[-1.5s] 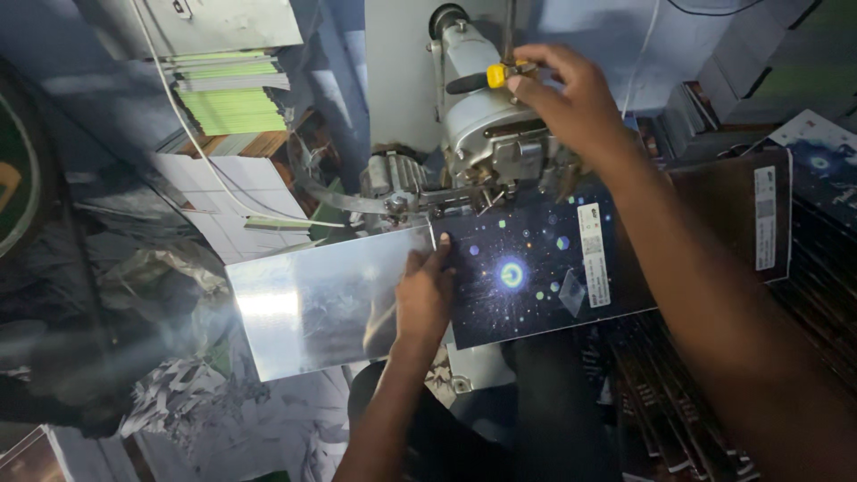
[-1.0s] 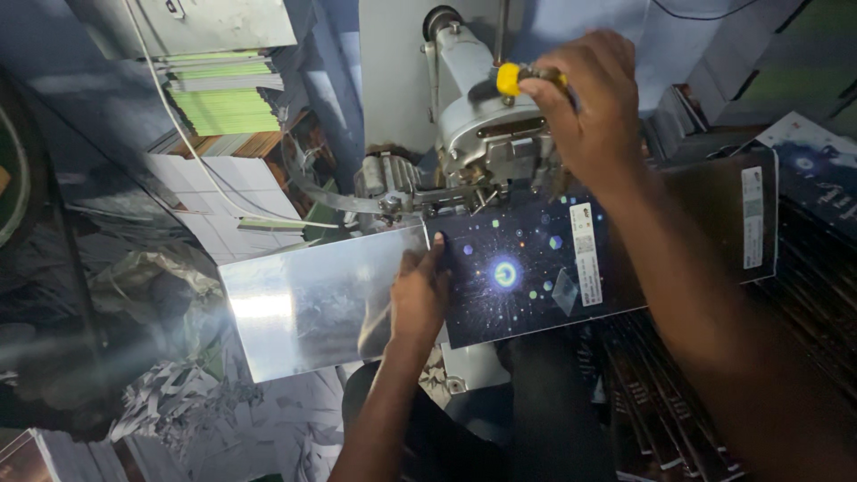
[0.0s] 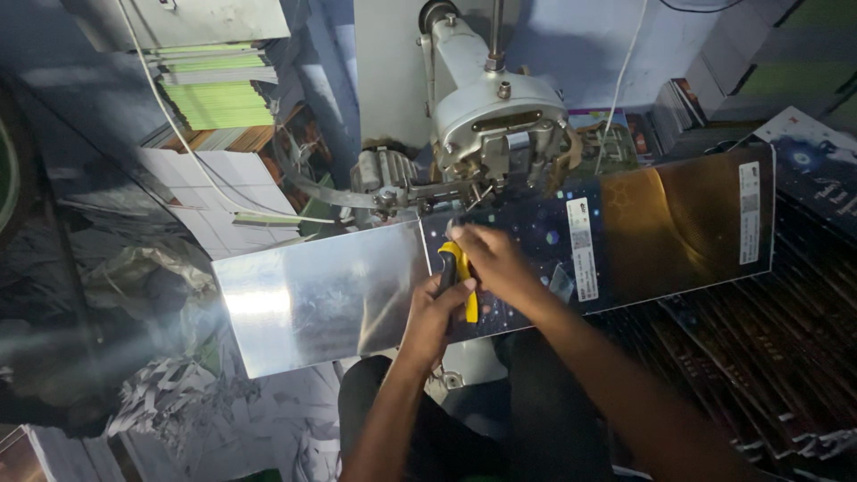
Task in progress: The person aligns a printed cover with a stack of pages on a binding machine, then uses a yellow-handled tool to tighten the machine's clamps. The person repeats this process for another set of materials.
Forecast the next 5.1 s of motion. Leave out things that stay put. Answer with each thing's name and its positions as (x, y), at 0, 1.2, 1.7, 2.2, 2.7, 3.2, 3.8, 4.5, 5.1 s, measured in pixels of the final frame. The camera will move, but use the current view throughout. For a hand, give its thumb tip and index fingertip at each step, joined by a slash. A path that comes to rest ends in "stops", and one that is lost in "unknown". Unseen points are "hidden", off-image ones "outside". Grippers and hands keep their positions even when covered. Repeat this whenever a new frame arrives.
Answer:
yellow and black handled pliers: (458, 268) (444, 258) (440, 252) (441, 250) (449, 247) (452, 238) (453, 240) (425, 301) (420, 310)
left hand: (472, 282)/(479, 285) (461, 266)/(465, 260) (469, 266)/(464, 260) (469, 272)/(471, 261) (465, 267)/(463, 257) (474, 257)/(470, 256) (469, 264)/(472, 261) (450, 319)/(448, 318) (446, 331)/(444, 326)
right hand: (460, 233)/(449, 239) (446, 223)/(450, 248) (450, 225)/(438, 237) (457, 233)/(449, 237) (478, 220)/(473, 213) (475, 218)/(464, 216) (485, 219)/(475, 219) (477, 227)/(460, 225) (443, 227)/(425, 231)

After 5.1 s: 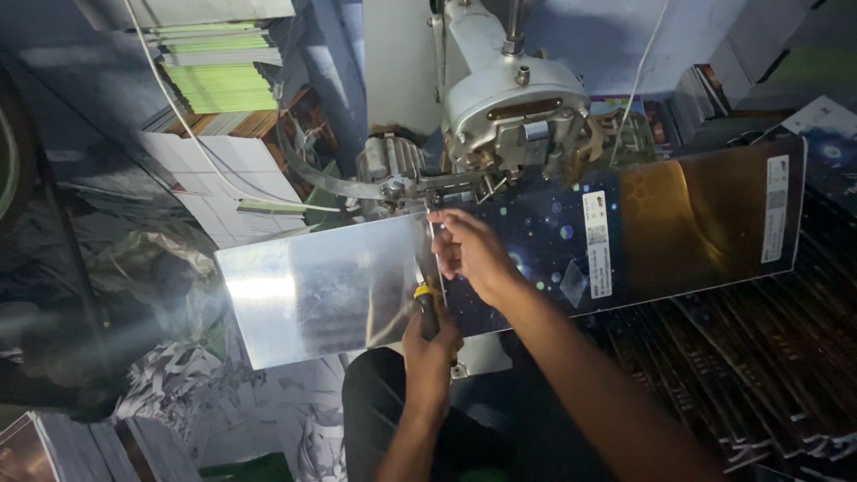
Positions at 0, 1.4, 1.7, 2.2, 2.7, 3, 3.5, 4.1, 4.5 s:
yellow and black handled pliers: (426, 303) (451, 238) (453, 241) (462, 237) (468, 235) (457, 234) (455, 235) (463, 237) (463, 236)
left hand: (452, 324)/(450, 319) (476, 270)/(473, 246) (477, 272)/(468, 243) (484, 270)/(464, 243) (489, 269)/(467, 243) (484, 267)/(471, 251) (483, 264)/(458, 245) (488, 270)/(463, 245) (491, 269)/(465, 242)
right hand: (451, 218)/(432, 221) (450, 237)/(443, 227) (453, 242)/(443, 234) (464, 235)/(451, 227) (469, 232)/(456, 224) (456, 236)/(446, 227) (457, 232)/(443, 226) (471, 233)/(454, 225) (465, 234)/(454, 224)

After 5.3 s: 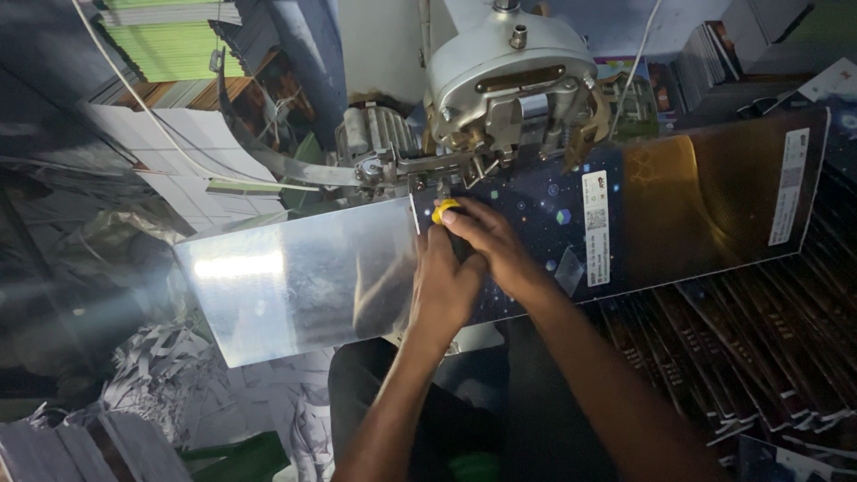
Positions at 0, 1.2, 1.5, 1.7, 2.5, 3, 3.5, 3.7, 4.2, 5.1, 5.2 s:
left hand: (480, 257)/(454, 235) (478, 253)/(453, 225) (478, 256)/(454, 227) (477, 255)/(452, 229) (469, 257)/(459, 234) (462, 256)/(456, 238) (470, 233)/(466, 228) (468, 238)/(465, 231) (464, 234)/(451, 236) (466, 248)/(453, 237) (468, 252)/(454, 238)
right hand: (453, 219)/(438, 207) (454, 217)/(438, 211) (455, 219)/(440, 209) (455, 217)/(440, 209) (465, 224)/(474, 185) (470, 227)/(474, 188) (476, 220)/(475, 191) stops

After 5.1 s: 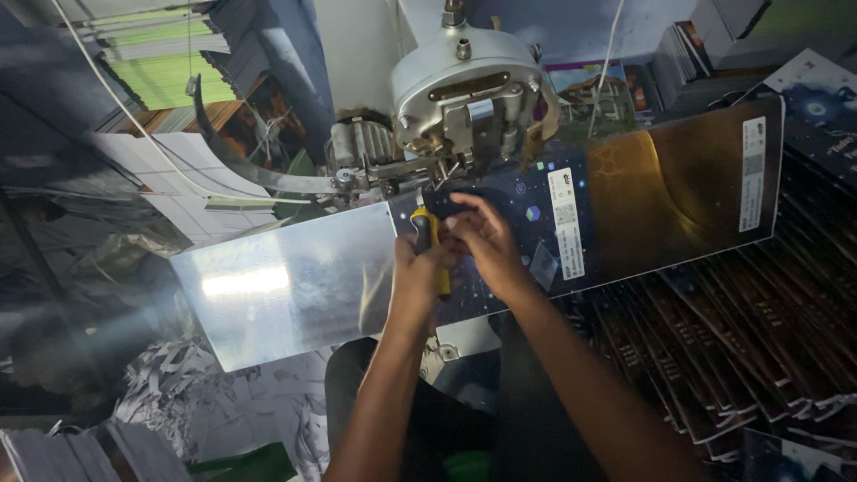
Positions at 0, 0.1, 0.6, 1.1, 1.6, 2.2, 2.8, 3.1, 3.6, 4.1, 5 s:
yellow and black handled pliers: (428, 236) (430, 237) (433, 238) (427, 243) (432, 242) (430, 245) (421, 254) (421, 243) (417, 238) (412, 229) (424, 226)
left hand: (444, 248)/(433, 239) (446, 252)/(434, 240) (446, 250)/(439, 233) (443, 259)/(456, 233) (442, 253)/(452, 234) (441, 262)/(447, 241) (436, 272)/(432, 255) (438, 260)/(431, 250) (435, 255)/(427, 242) (432, 246)/(422, 240) (439, 253)/(413, 232)
right hand: (453, 225)/(453, 199) (455, 226)/(455, 199) (454, 223)/(453, 198) (456, 222)/(453, 197) (456, 222)/(455, 199) (456, 223)/(453, 198) (452, 222)/(441, 209) (430, 234)/(424, 216) (422, 220)/(415, 209) (417, 222)/(412, 215) (428, 227)/(417, 207)

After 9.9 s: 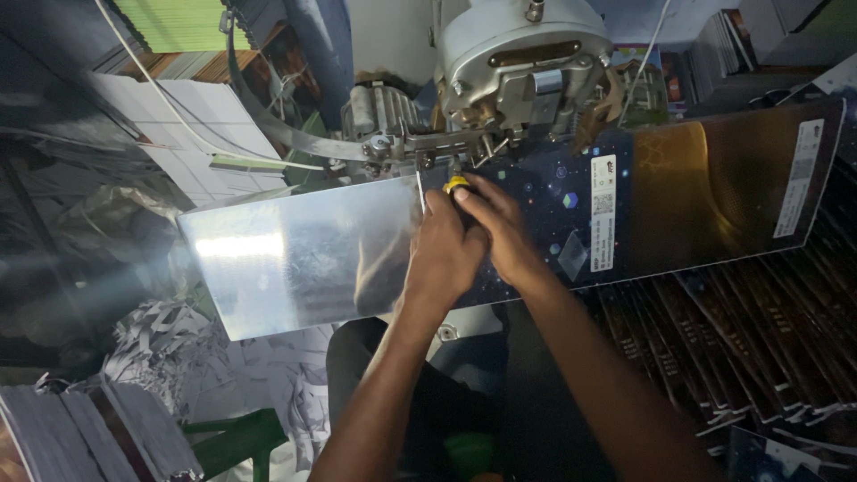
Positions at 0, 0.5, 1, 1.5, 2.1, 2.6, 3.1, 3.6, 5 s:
right hand: (465, 197)/(452, 182) (482, 199)/(493, 167) (472, 207)/(483, 168) (464, 216)/(481, 165) (466, 213)/(481, 164) (459, 218)/(461, 183) (465, 217)/(463, 182) (465, 217)/(465, 181) (472, 208)/(481, 167)

